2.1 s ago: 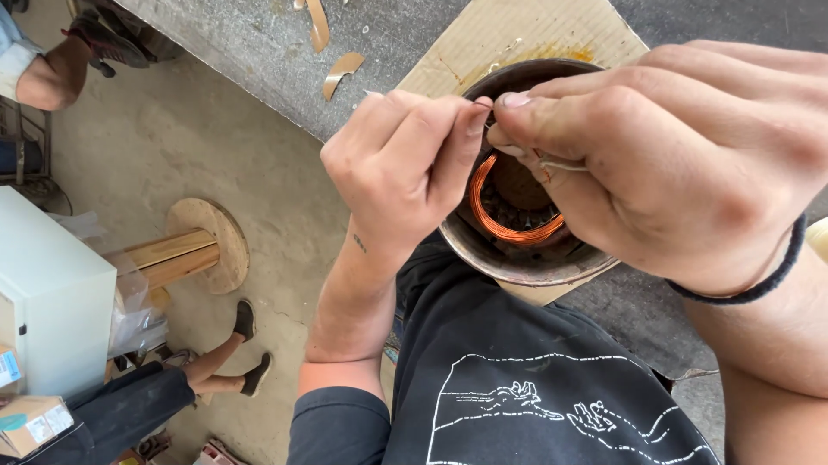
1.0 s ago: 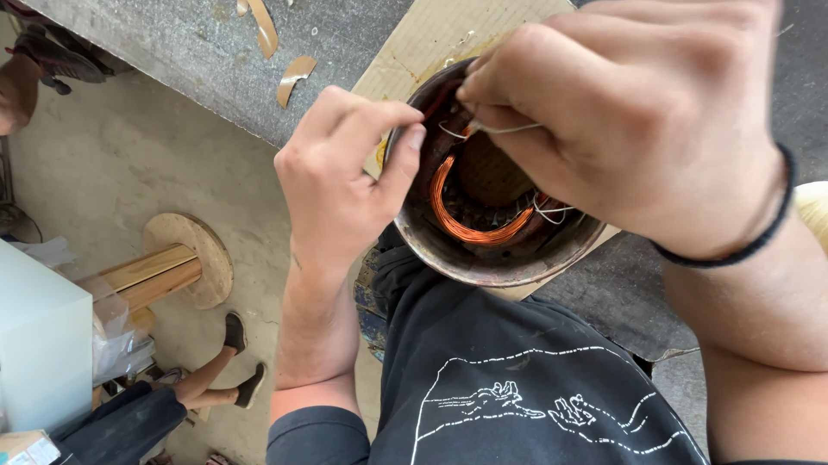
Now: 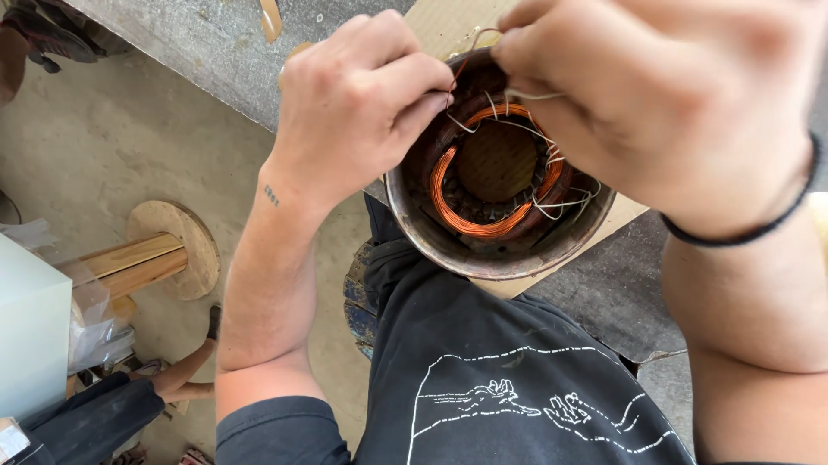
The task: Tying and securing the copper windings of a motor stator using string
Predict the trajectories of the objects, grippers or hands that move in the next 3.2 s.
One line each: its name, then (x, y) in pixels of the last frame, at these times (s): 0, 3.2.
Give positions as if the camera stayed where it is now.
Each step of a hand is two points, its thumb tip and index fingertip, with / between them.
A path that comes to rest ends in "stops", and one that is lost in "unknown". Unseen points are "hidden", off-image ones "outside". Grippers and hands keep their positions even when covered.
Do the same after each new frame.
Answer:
left hand: (452, 88)/(440, 88) (484, 182)/(486, 198)

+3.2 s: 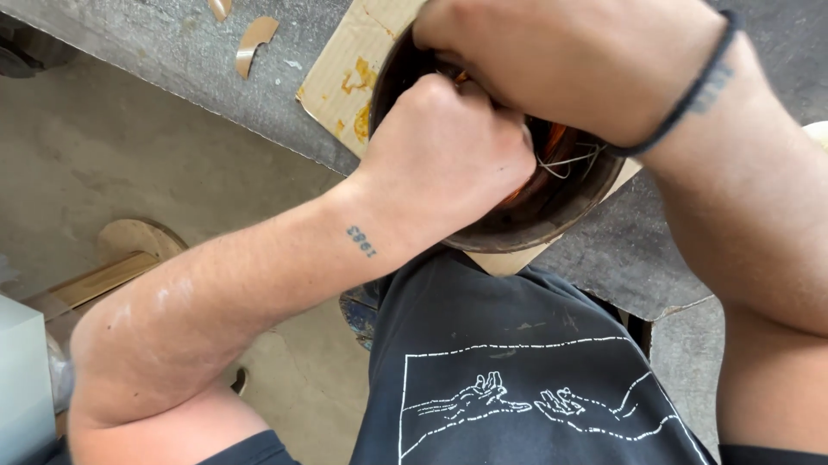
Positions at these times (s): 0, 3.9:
left hand: (483, 148)/(486, 165) (414, 45)/(407, 84)

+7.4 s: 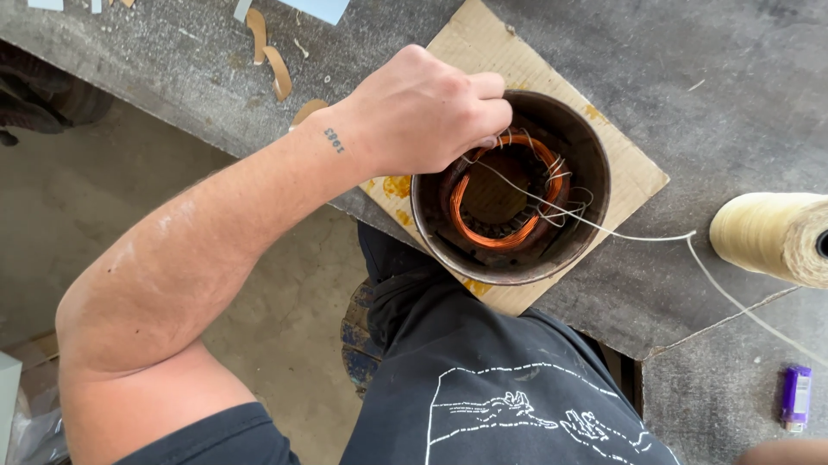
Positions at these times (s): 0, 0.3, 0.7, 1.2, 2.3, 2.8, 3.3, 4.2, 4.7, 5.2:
white lacing string: (660, 239) (657, 230) (497, 186) (482, 183) (492, 207) (512, 209) (497, 233) (521, 217) (524, 227) (530, 202)
copper wire needle: hidden (710, 327) (501, 195) hidden (521, 228) (539, 222) (459, 179) (474, 134) (463, 147) (454, 151)
left hand: (493, 129)/(465, 127) (476, 129)/(447, 149) (453, 134)/(441, 162) (468, 141)/(458, 143) (477, 142)/(460, 149) (459, 134)/(447, 157) (427, 191)/(434, 188) (428, 145)/(434, 132) (457, 141)/(452, 134) (448, 146)/(446, 148)

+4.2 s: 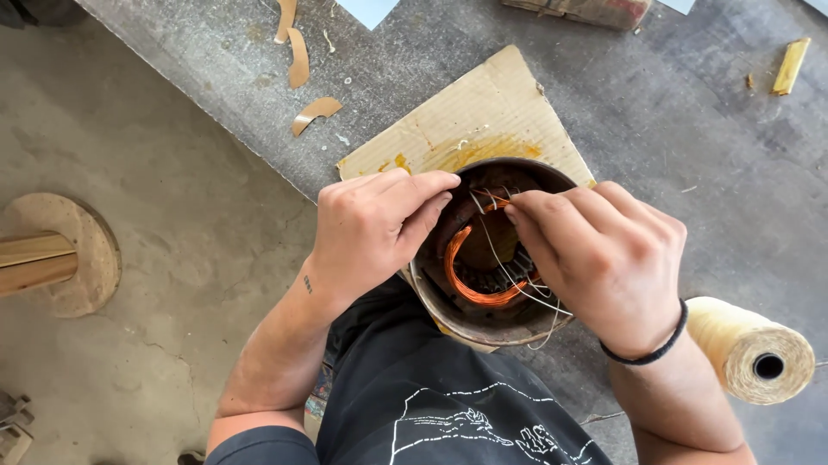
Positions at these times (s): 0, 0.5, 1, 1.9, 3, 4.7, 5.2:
white lacing string: (520, 289) (519, 297) (533, 279) (523, 280) (649, 266) (600, 336) (622, 348)
copper wire needle: (494, 196) (479, 204) (470, 206) hidden hidden hidden hidden
left hand: (446, 192)/(454, 180) (476, 197)/(471, 186) (464, 197)/(461, 197) (484, 250)/(487, 257) (463, 255)/(459, 248) (453, 216)/(451, 218) (457, 213)/(447, 225)
right hand: (522, 196)/(522, 204) (497, 190)/(522, 219) (492, 213)/(471, 203) (487, 204)/(469, 188) (457, 264)/(479, 251) unknown

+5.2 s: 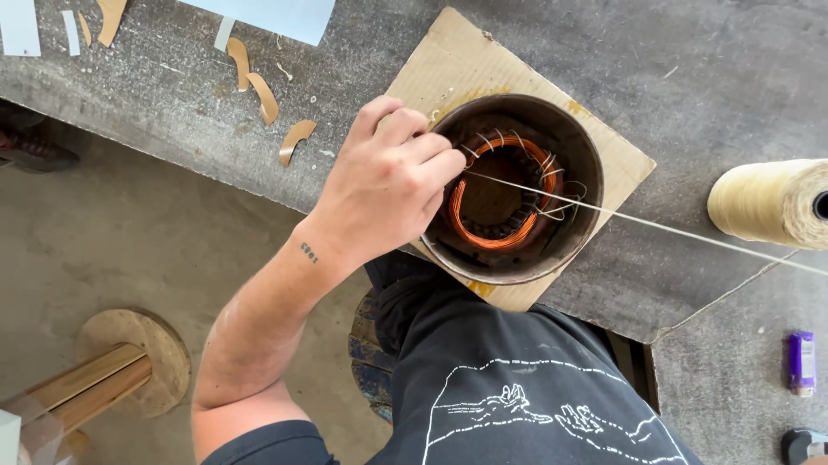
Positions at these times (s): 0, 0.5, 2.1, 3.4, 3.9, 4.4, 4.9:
white lacing string: (647, 223) (553, 287) (488, 215) (524, 204) (488, 235) (348, 132) (349, 81)
left hand: (445, 161)/(440, 176) (495, 248)/(494, 230) (365, 206)/(374, 197) (439, 152)/(420, 106) (420, 130)/(443, 125) (427, 166)/(412, 161) (441, 136)/(440, 130)

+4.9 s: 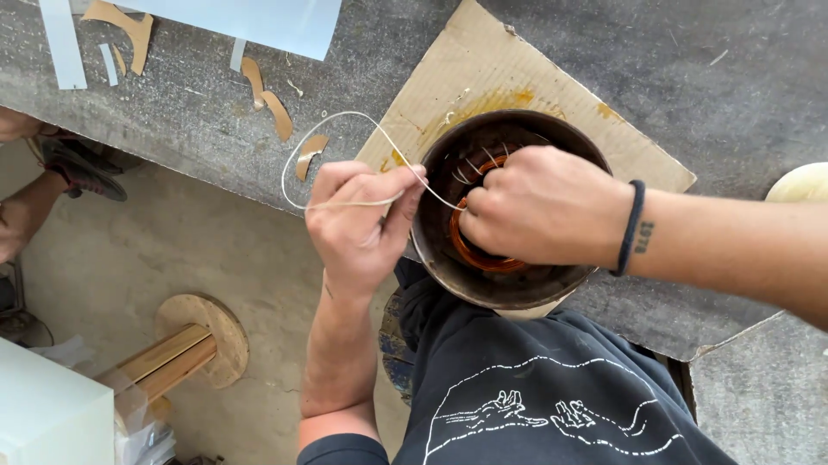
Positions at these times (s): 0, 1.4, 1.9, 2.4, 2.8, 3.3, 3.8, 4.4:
white lacing string: (330, 120) (590, 269) (588, 249) (578, 309) (507, 265) (536, 298) (530, 335) (530, 275)
copper wire needle: hidden hidden hidden hidden hidden (554, 258) (451, 263) (461, 192)
left hand: (422, 176)/(421, 170) (424, 209)/(431, 213) (421, 183)/(422, 195) (444, 194)/(440, 194) (450, 195)/(445, 189) (466, 212)/(455, 179) (434, 270)/(447, 256) (431, 208)/(444, 188)

